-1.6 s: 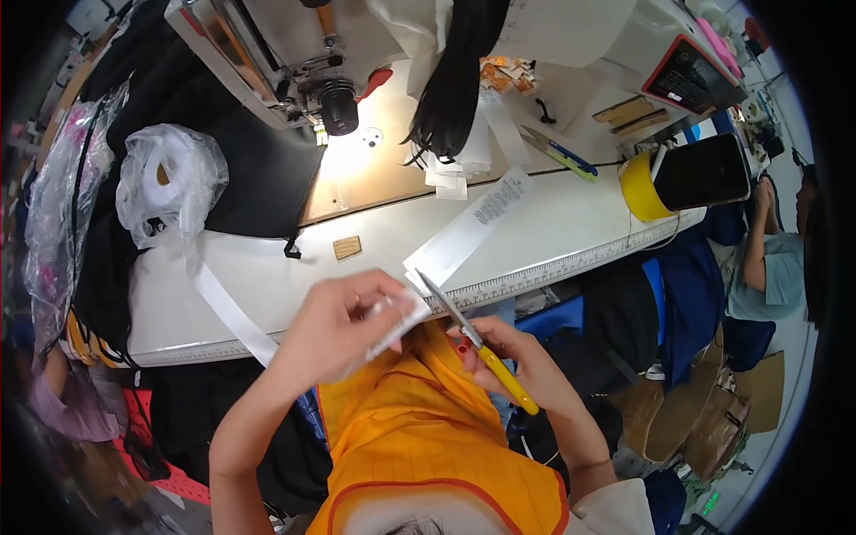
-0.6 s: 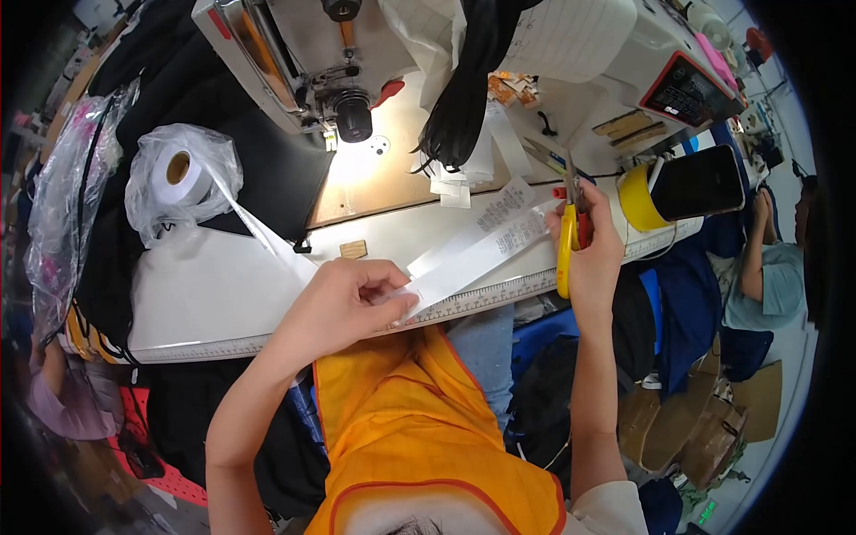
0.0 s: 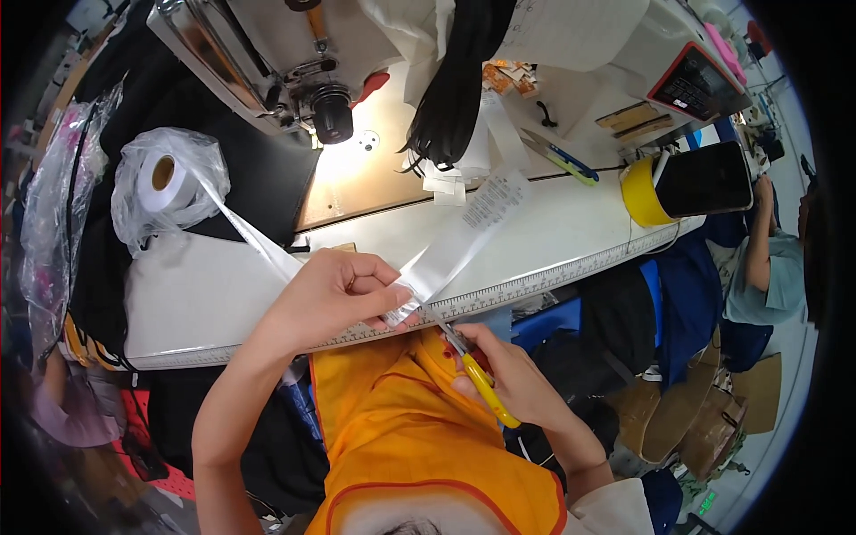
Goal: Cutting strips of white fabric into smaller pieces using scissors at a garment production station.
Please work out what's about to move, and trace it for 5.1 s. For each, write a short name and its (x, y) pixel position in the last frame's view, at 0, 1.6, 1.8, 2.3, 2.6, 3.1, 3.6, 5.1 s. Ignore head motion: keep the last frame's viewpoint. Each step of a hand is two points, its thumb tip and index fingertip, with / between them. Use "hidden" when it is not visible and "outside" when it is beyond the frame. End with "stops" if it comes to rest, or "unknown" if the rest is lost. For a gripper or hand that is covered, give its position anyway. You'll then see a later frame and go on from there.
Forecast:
scissors with yellow and red handles: (467, 358) (602, 381) (633, 393) (612, 349) (626, 289) (563, 212) (586, 292) (576, 221)
roll of white label ribbon: (165, 175) (163, 192) (160, 178) (148, 198) stops
thin clear plastic bag: (174, 187) (169, 175) (173, 158) (164, 180) stops
white printed label strip: (408, 297) (416, 290) (445, 283) (520, 416) (493, 354) (462, 278) (424, 291) (468, 288)
left hand: (405, 295)/(403, 298) (188, 203)/(166, 188) (183, 193)/(155, 180) (513, 439)/(533, 347) (449, 391)/(459, 368) (418, 310)/(417, 318) (419, 299)/(415, 304) (420, 330)/(422, 332)
right hand: (450, 381)/(459, 336) (582, 404)/(591, 378) (614, 394)/(628, 374) (551, 427)/(561, 354) (565, 346)/(583, 267) (547, 227)/(563, 186) (560, 317)/(576, 270) (542, 240)/(568, 195)

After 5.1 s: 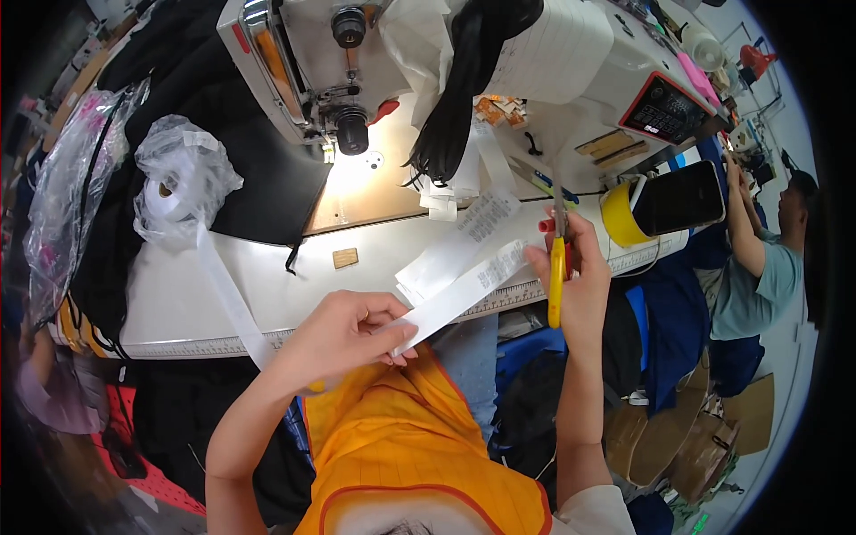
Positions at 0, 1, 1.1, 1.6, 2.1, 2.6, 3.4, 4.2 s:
scissors with yellow and red handles: (558, 238) (467, 356) (463, 352) (482, 341) (558, 248) (557, 228) (441, 356) (450, 368)
white printed label strip: (459, 294) (406, 306) (404, 308) (419, 346) (455, 303) (454, 278) (392, 302) (306, 320)
left hand: (413, 330)/(415, 334) (404, 307)/(404, 308) (404, 307)/(406, 308) (424, 338)/(417, 335) (402, 345)/(404, 339) (391, 313)/(390, 314) (388, 297)/(387, 299) (245, 276)/(267, 246)
right hand: (527, 254)/(551, 214) (454, 385)/(464, 341) (450, 383)/(459, 337) (453, 394)/(456, 327) (515, 272)/(537, 227) (526, 243)/(549, 207) (424, 378)/(435, 336) (418, 396)/(421, 357)

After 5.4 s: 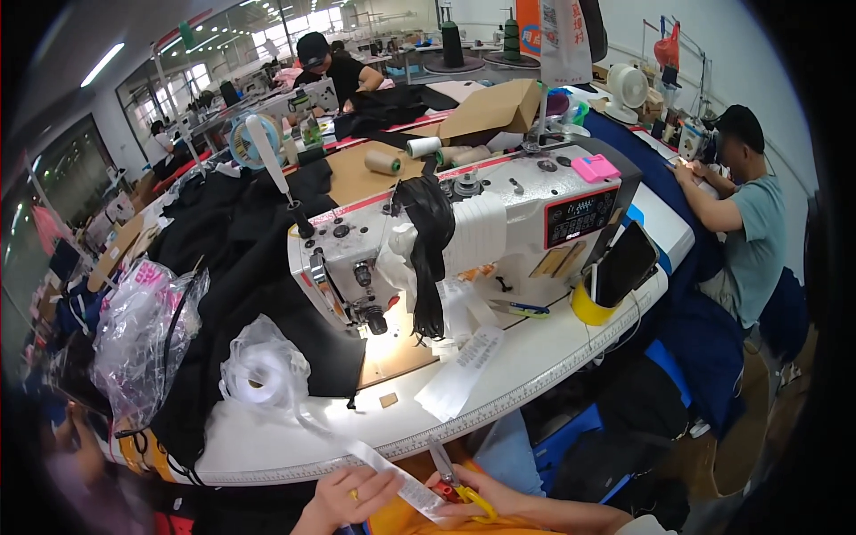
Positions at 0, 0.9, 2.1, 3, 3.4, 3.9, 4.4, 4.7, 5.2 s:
scissors with yellow and red handles: (457, 487) (502, 448) (479, 458) (530, 399) (598, 351) (629, 395) (655, 413) (595, 416) (541, 322)
roll of white label ribbon: (257, 379) (257, 379) (257, 379) (257, 379) (290, 388) (270, 401) (218, 392) (236, 398) (236, 398)
thin clear plastic bag: (263, 364) (263, 364) (263, 364) (263, 364) (298, 379) (276, 383) (228, 384) (251, 393) (251, 393)
white printed label strip: (401, 481) (467, 470) (430, 428) (459, 434) (459, 410) (449, 431) (438, 456) (500, 465) (470, 397)
left hand: (381, 484)/(399, 478) (451, 472)/(457, 463) (428, 424)/(432, 427) (430, 449)/(427, 441) (376, 437)/(374, 424) (289, 420)/(269, 385) (208, 418)/(210, 377) (464, 473)/(470, 427) (442, 431)/(444, 437)
right hand: (436, 514)/(427, 486) (498, 466)/(475, 437) (474, 477)/(472, 452) (488, 433)/(502, 394) (565, 382)/(577, 344) (608, 419)/(614, 390) (641, 434)/(646, 411) (562, 459)/(568, 416) (523, 340)/(528, 309)

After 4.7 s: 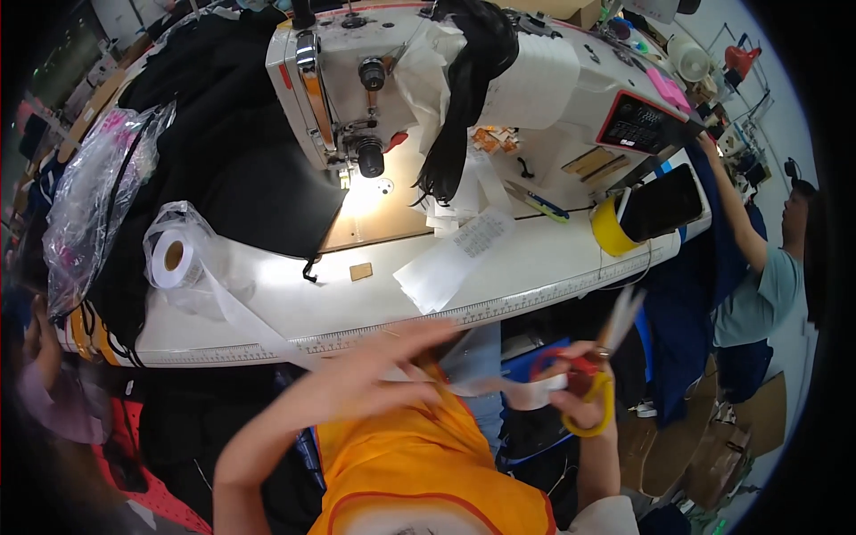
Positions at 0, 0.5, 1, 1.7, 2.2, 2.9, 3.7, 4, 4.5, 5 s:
scissors with yellow and red handles: (595, 361) (562, 226) (522, 362) (467, 356) (559, 257) (464, 370) (513, 317) (560, 266) (578, 255) (492, 380)
white printed label strip: (475, 387) (461, 291) (412, 300) (407, 320) (456, 308) (404, 311) (451, 345) (461, 301) (473, 294) (413, 306)
left hand: (438, 393)/(457, 332) (418, 329)/(419, 336) (413, 302)/(413, 307) (415, 308)/(414, 311) (418, 339)/(419, 346) (411, 308)/(414, 310) (449, 355)/(442, 348) (404, 325)/(402, 320) (410, 323)/(406, 325) (402, 305)/(402, 306)
right hand: (547, 401)/(564, 350) (535, 240)/(550, 206) (500, 392)/(502, 347) (455, 385)/(452, 351) (532, 272)/(552, 239) (457, 388)/(453, 364) (468, 354)/(480, 303) (520, 286)/(544, 247) (545, 266)/(565, 233) (478, 405)/(483, 365)

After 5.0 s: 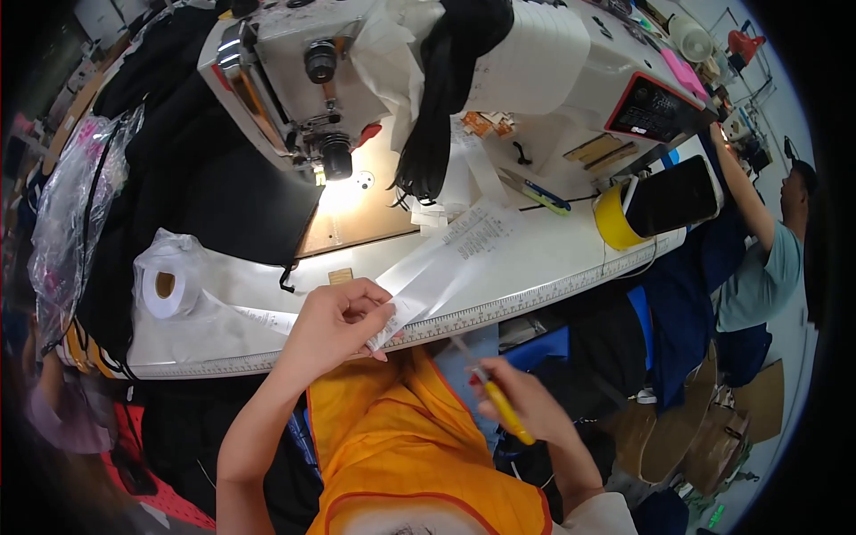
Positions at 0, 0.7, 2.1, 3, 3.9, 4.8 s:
scissors with yellow and red handles: (487, 384) (456, 361) (613, 383) (540, 225) (465, 362) (565, 249)
roll of white label ribbon: (166, 285) (166, 285) (146, 278) (154, 281) stops
thin clear plastic bag: (179, 282) (179, 282) (144, 272) (159, 288) stops
white printed label strip: (401, 310) (389, 330) (460, 331) (455, 284) (410, 318) (455, 309)
left hand: (390, 310)/(390, 310) (392, 317)/(391, 319) (177, 303)/(186, 272) (418, 316)/(416, 320) (410, 310)/(410, 314) (412, 341)/(413, 343)
right hand: (473, 410)/(478, 367) (443, 392)/(445, 349) (589, 397)/(611, 370) (521, 239)/(539, 202) (452, 387)/(457, 347) (528, 268)/(549, 230)

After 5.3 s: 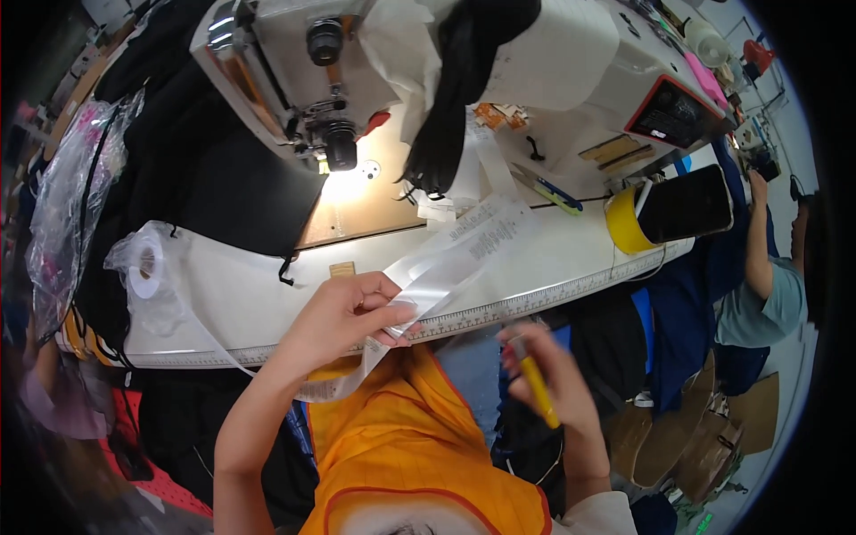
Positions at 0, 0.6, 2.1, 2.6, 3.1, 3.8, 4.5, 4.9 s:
scissors with yellow and red handles: (527, 362) (460, 356) (492, 386) (450, 361) (465, 335) (546, 371) (550, 355) (556, 232)
roll of white label ribbon: (146, 269) (146, 269) (146, 269) (146, 269) (146, 269) (176, 277) (144, 295) (144, 295)
thin clear plastic bag: (148, 277) (148, 277) (148, 277) (148, 277) (148, 277) (199, 277) (140, 320) (140, 320)
white printed label strip: (411, 305) (399, 318) (399, 304) (393, 317) (427, 353) (357, 322) (477, 389) (455, 301)
left hand: (406, 309)/(404, 307) (409, 313)/(410, 306) (394, 300)/(394, 301) (395, 305)/(397, 310) (423, 362)/(421, 352) (191, 317)/(181, 282) (463, 418)/(481, 365) (412, 328)/(411, 331)
right hand: (502, 379)/(512, 329) (445, 386)/(453, 338) (478, 401)/(483, 358) (438, 384)/(441, 348) (426, 375)/(442, 317) (516, 386)/(533, 360) (502, 401)/(512, 348) (532, 256)/(544, 213)

